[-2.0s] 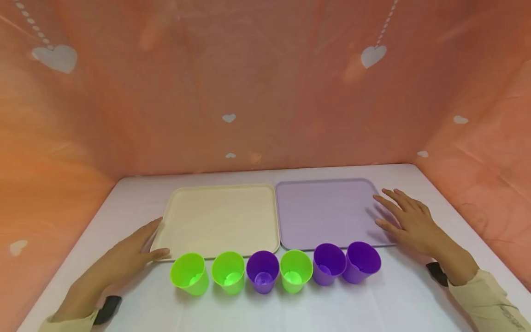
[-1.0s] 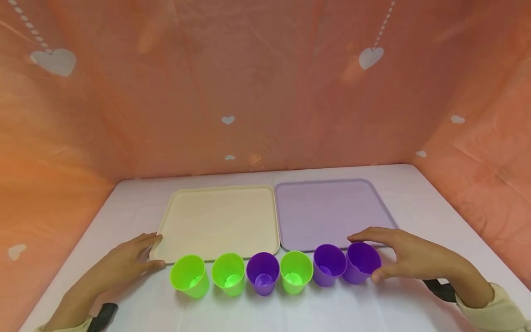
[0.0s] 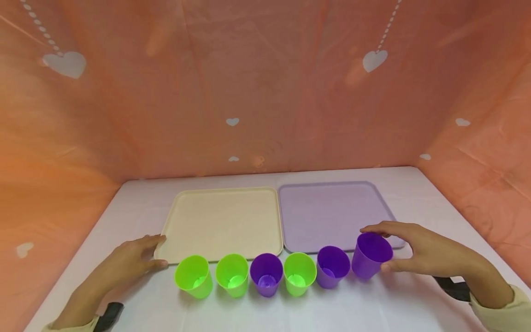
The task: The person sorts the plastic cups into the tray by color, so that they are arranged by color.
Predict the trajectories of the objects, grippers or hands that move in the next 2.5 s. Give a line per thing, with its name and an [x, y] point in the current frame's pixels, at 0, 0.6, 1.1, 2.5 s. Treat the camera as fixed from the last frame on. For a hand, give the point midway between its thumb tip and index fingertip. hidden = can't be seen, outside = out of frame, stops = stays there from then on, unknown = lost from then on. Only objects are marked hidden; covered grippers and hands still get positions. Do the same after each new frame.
purple plastic cup: [371, 255] [369, 237] [353, 224] [295, 214]
right hand: [368, 251] [367, 233] [350, 220] [291, 211]

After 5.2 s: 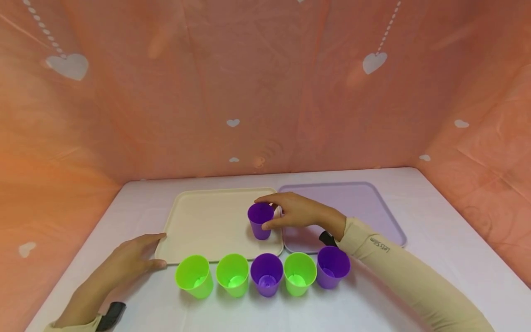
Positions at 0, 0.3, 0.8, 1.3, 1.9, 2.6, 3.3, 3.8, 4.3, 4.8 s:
purple plastic cup: [332, 267] [332, 267] [332, 267] [332, 267] [332, 267] [332, 267] [332, 267] [332, 267] [331, 260] [325, 231]
right hand: [256, 215] [260, 212] [310, 236] [330, 256] [331, 261] [328, 263] [326, 264] [326, 264] [327, 257] [321, 227]

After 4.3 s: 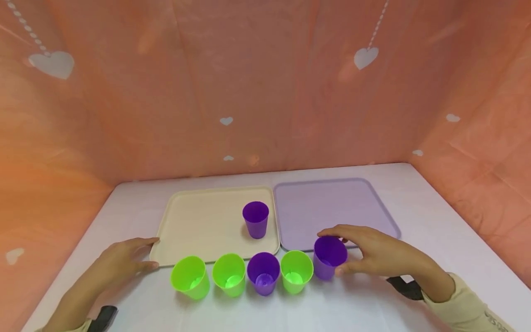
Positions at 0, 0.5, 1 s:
purple plastic cup: [329, 257] [322, 228] [301, 221]
right hand: [325, 254] [318, 224] [294, 219]

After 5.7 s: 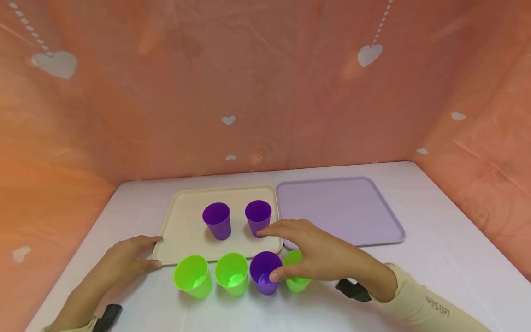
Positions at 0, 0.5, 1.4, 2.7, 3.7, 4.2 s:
purple plastic cup: [266, 272] [266, 272] [266, 272] [265, 258] [259, 249] [248, 235]
right hand: [260, 257] [258, 269] [258, 271] [255, 261] [248, 253] [238, 237]

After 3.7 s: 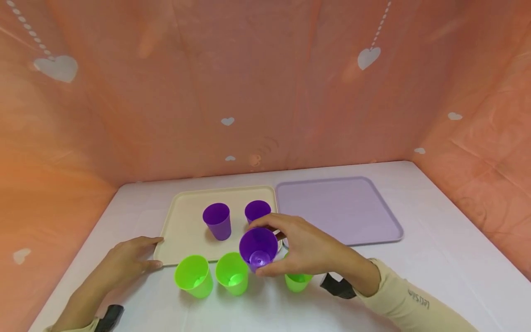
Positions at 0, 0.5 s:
purple plastic cup: [259, 249] [248, 236]
right hand: [248, 253] [238, 238]

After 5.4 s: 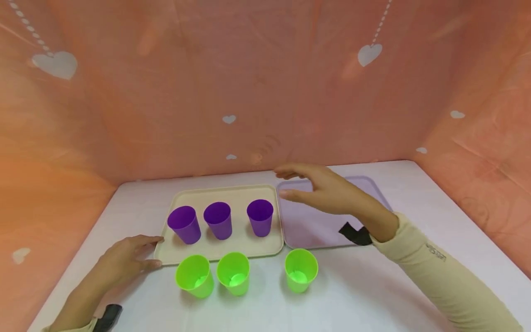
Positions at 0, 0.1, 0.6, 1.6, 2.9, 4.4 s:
green plastic cup: [195, 276] [195, 276] [195, 276] [195, 276] [195, 274] [180, 248]
left hand: [160, 253] [158, 252] [159, 254] [156, 253] [194, 271] [180, 247]
right hand: [275, 185] [298, 184] [373, 197] [380, 225] [387, 228] [387, 227]

